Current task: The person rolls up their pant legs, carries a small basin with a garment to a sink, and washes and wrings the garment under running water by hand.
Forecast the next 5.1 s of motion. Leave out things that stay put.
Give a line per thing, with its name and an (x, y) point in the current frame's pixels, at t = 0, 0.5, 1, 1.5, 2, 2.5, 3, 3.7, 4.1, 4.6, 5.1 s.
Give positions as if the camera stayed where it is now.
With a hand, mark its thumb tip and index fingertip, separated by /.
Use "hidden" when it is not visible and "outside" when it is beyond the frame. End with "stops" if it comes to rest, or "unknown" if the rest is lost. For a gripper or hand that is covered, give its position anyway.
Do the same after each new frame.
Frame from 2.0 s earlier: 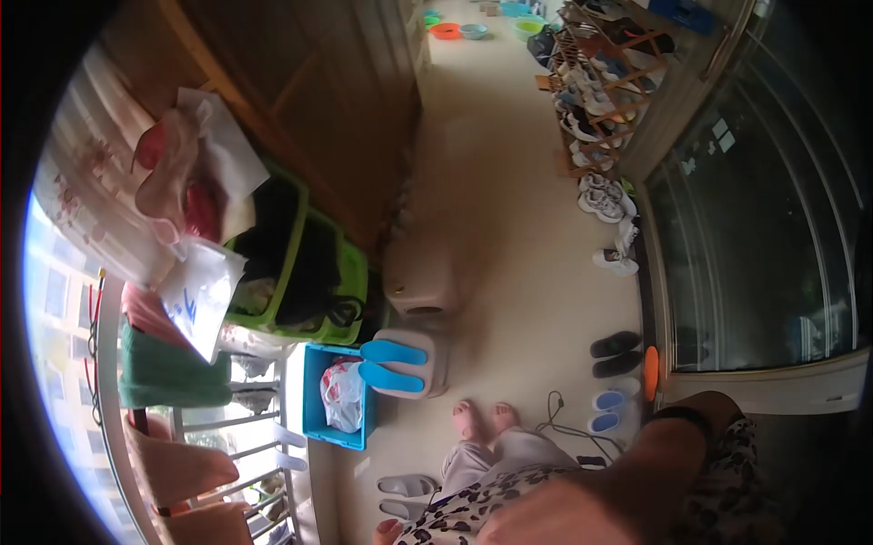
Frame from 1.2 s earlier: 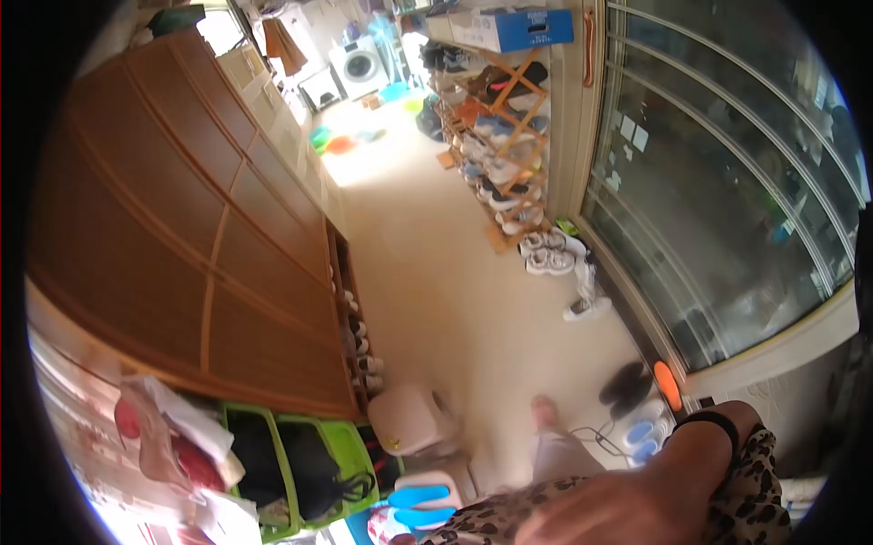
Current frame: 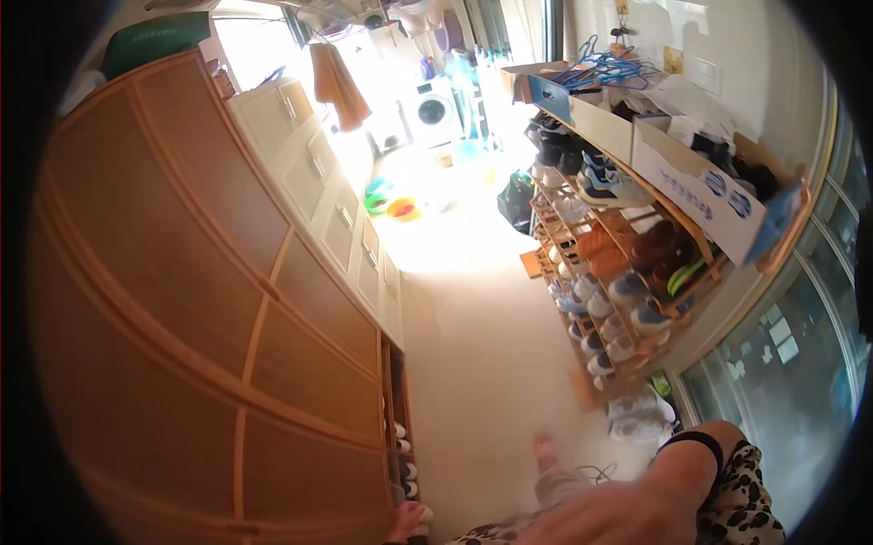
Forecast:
left hand: (423, 508)/(423, 508) (422, 439)/(423, 443) (395, 349)/(394, 352) (402, 288)/(402, 296) (391, 233)/(391, 238) (404, 189)/(403, 193) (402, 184)/(402, 188) (410, 151)/(407, 156) (417, 145)/(413, 150) (400, 143)/(400, 143) (404, 145)/(403, 148)
right hand: outside (481, 151)/(469, 169) (467, 160)/(465, 167) (475, 157)/(479, 162) (473, 130)/(475, 135) (476, 115)/(477, 118) (453, 107)/(455, 109) (450, 107)/(452, 109) (436, 116)/(439, 117) (413, 130)/(413, 132) (413, 142)/(414, 144)

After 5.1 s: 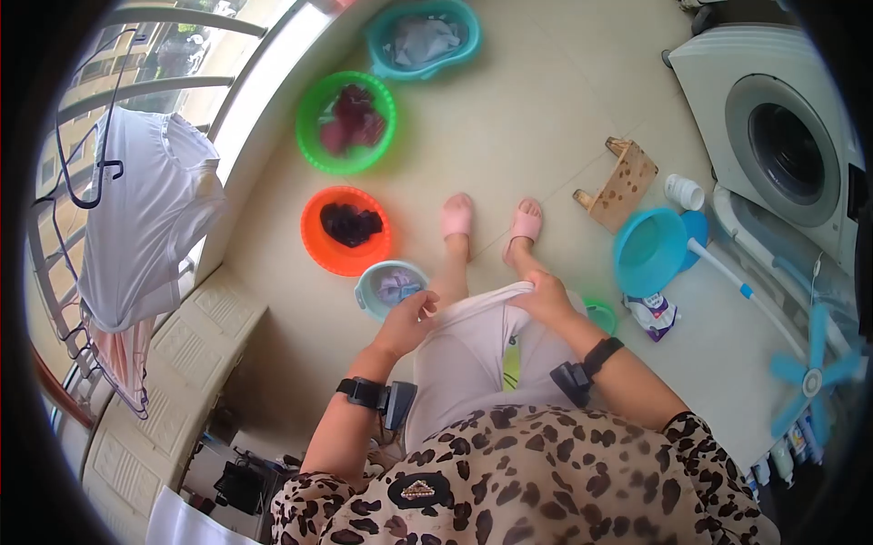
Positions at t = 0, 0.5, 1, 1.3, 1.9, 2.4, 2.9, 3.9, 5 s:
left hand: (435, 323)/(436, 302) (508, 318)/(510, 319) (508, 346)/(509, 315) (489, 330)/(491, 326) (446, 362)/(457, 346) (445, 339)/(445, 324) (434, 364)/(442, 353) (393, 371)/(394, 371) (334, 344)/(334, 335)
right hand: (509, 306)/(517, 293) (534, 307)/(527, 293) (524, 338)/(519, 342) (523, 316)/(515, 309) (469, 356)/(469, 327) (454, 334)/(444, 316) (477, 353)/(474, 336) (556, 321)/(559, 317) (653, 316)/(655, 307)

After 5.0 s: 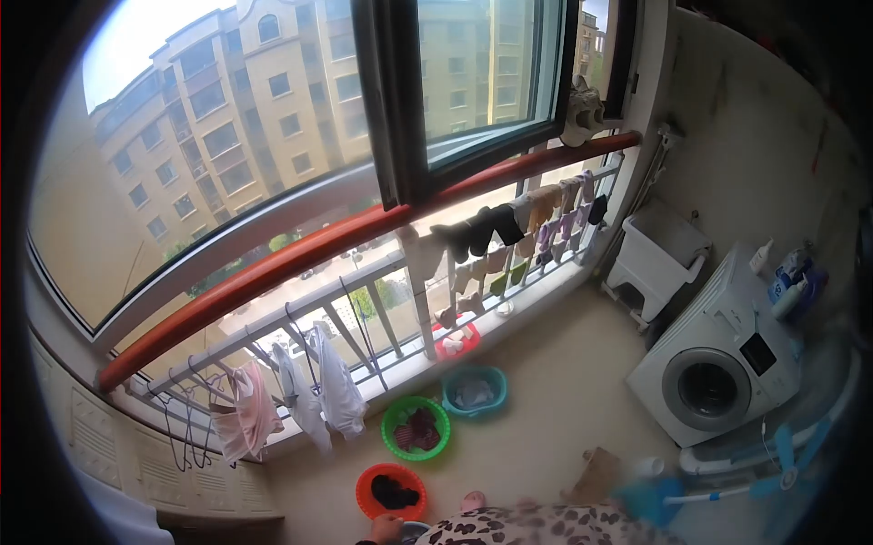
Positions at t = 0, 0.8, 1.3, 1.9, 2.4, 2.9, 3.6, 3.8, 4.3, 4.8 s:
teal plastic basin: (475, 391) (475, 391) (475, 391) (474, 391) (481, 394) (543, 370) (644, 273) (660, 252) (672, 240) (667, 248)
light blue-gray garment: (473, 394) (473, 394) (473, 394) (475, 394) (476, 395) (540, 372) (646, 274) (662, 252) (673, 237) (668, 240)
left hand: (401, 520)/(399, 520) (424, 493)/(422, 495) (508, 455)/(499, 449) (494, 458)/(491, 452) (488, 462)/(487, 456) (492, 445)/(496, 442) (597, 326)/(595, 327) (608, 305)/(606, 308) (612, 296)/(608, 301) (621, 287)/(618, 291)
right hand: (594, 509)/(598, 507) (609, 453)/(607, 456) (568, 402)/(569, 403) (501, 391)/(508, 391) (506, 397)/(505, 396) (575, 377)/(574, 376) (665, 289)/(665, 289) (677, 266)/(677, 267) (685, 248)/(687, 251) (682, 249)/(683, 253)

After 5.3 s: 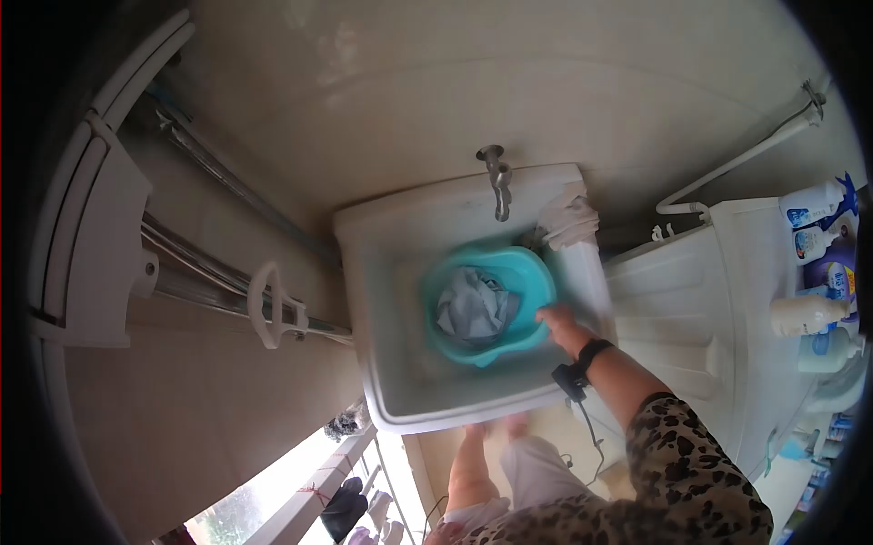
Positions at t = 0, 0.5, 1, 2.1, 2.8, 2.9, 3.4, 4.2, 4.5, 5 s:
pale green pump bottle: (827, 352) (827, 352) (827, 352) (646, 397) (558, 390) (558, 386) (559, 377) (550, 376) stops
left hand: (471, 404)/(473, 402) (492, 407)/(492, 406) (570, 433)/(566, 427) (510, 480)/(507, 450) (516, 418)/(550, 414) (514, 414)/(551, 408) (509, 403)/(542, 401) (490, 409)/(531, 403) stops
right hand: (532, 314)/(537, 311) (541, 312)/(551, 301) (825, 397)/(835, 382) (746, 393)/(761, 358) (575, 347)/(601, 297) (569, 338)/(594, 291) (574, 329)/(593, 293) (560, 321)/(575, 279) (550, 315)/(561, 285) (568, 297)/(562, 280)

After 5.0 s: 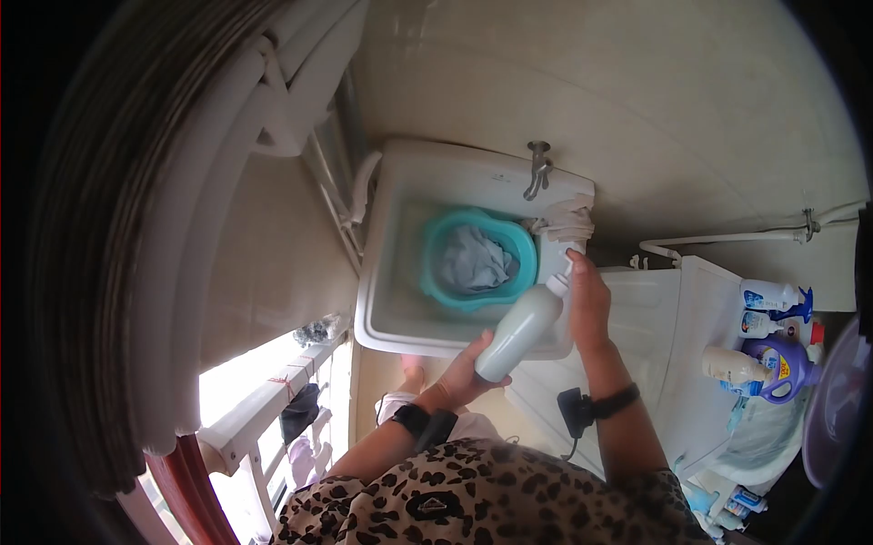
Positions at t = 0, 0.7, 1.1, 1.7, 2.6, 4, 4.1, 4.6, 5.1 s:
pale green pump bottle: (522, 328) (744, 304) (742, 309) (743, 309) hidden hidden hidden hidden hidden
left hand: (485, 331)/(510, 342) (490, 357)/(495, 350) (446, 355)/(450, 353) (454, 290)/(445, 270) (469, 260)/(463, 247) (498, 264)/(499, 258) (476, 261)/(474, 254) (472, 274)/(473, 261) (480, 262)/(473, 264)
right hand: (575, 267)/(571, 256) (795, 314)/(807, 299) (791, 318)/(805, 313) (552, 281)/(543, 278) (512, 267)/(504, 274) (502, 256)/(491, 256) (501, 253)/(493, 255) (509, 257)/(502, 264) (507, 253)/(498, 257)

